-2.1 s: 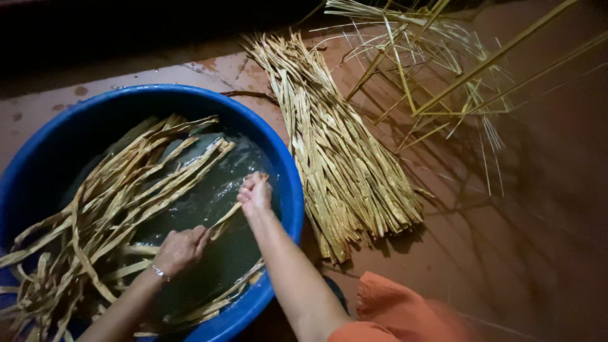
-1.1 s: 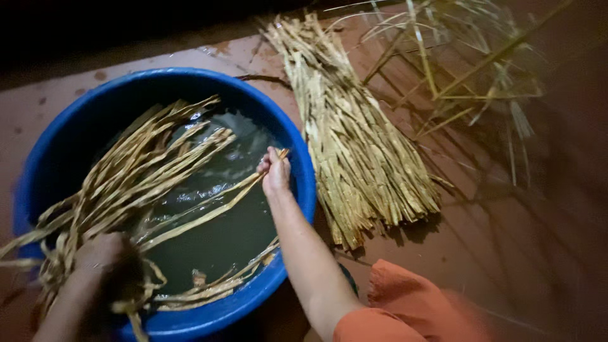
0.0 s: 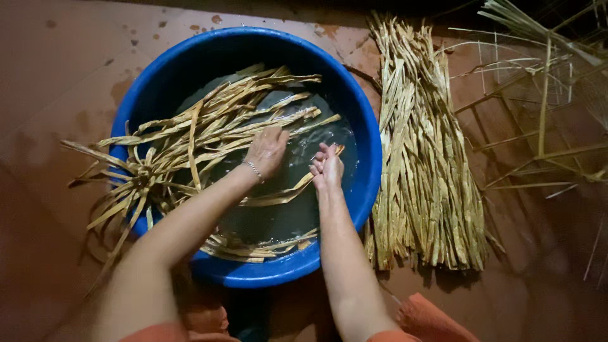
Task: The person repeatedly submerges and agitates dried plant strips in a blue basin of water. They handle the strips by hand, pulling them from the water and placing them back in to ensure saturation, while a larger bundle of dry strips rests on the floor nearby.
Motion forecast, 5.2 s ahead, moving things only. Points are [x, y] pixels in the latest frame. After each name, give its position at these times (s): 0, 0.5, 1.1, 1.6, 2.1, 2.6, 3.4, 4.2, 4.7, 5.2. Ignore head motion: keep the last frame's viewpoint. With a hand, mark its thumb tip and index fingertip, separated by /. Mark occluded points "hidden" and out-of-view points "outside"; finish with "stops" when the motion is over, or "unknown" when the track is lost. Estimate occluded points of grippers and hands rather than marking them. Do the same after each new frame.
handful of wet plant strips: [280, 198] [284, 191] [289, 188] [287, 188] [264, 191] [281, 196] [283, 197] [277, 186] [274, 179] [289, 183]
left hand: [280, 147]/[284, 140] [280, 173]/[281, 173] [305, 158]/[300, 166] [282, 192]/[276, 192] [217, 195]/[212, 198] [256, 151]/[257, 142] [292, 161]/[289, 163] [252, 196]/[248, 192] [226, 186]/[224, 178] [284, 155]/[284, 139]
right hand: [334, 144]/[322, 146] [321, 140]/[318, 136] [313, 144]/[306, 145] [327, 148]/[325, 149] [338, 145]/[333, 146] [320, 148]/[321, 147] [304, 145]/[301, 143] [334, 145]/[332, 150] [340, 147]/[333, 149] [322, 143]/[321, 145]

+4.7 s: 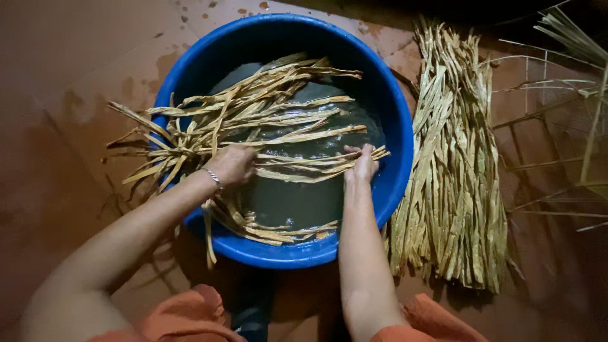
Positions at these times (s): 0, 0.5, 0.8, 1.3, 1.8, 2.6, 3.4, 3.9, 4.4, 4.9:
handful of wet plant strips: [299, 167] [312, 174] [311, 171] [319, 170] [316, 170] [317, 162] [313, 166] [312, 166] [314, 172] [304, 182]
left hand: [252, 166]/[251, 158] [313, 145]/[316, 129] [318, 145]/[318, 146] [335, 158]/[328, 166] [319, 156]/[317, 160] [319, 164]/[312, 162] [315, 154]/[314, 157] [314, 149]/[314, 145] [315, 156]/[310, 156] [306, 139]/[304, 140]
right hand: [369, 146]/[362, 148] [351, 140]/[350, 142] [337, 133]/[335, 130] [342, 135]/[338, 140] [332, 135]/[330, 134] [341, 131]/[325, 127] [332, 134]/[326, 129] [328, 134]/[320, 129] [339, 136]/[332, 135] [330, 133]/[328, 141]

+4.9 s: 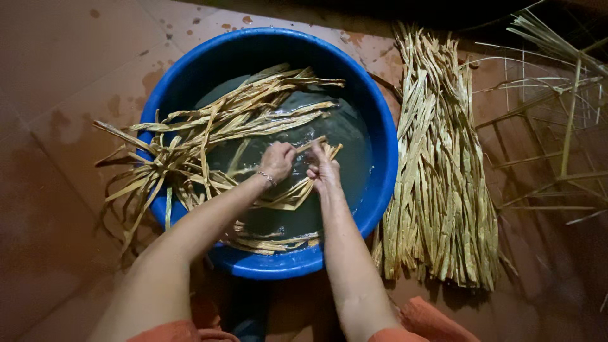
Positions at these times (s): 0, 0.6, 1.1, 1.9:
handful of wet plant strips: [295, 194] [304, 182] [296, 189] [290, 197]
left hand: [294, 150]/[293, 152] [312, 177]/[306, 178] [281, 195]/[276, 195] [276, 163]/[277, 155]
right hand: [317, 144]/[316, 152] [325, 147]/[322, 153] [336, 144]/[332, 152] [328, 148]/[328, 154]

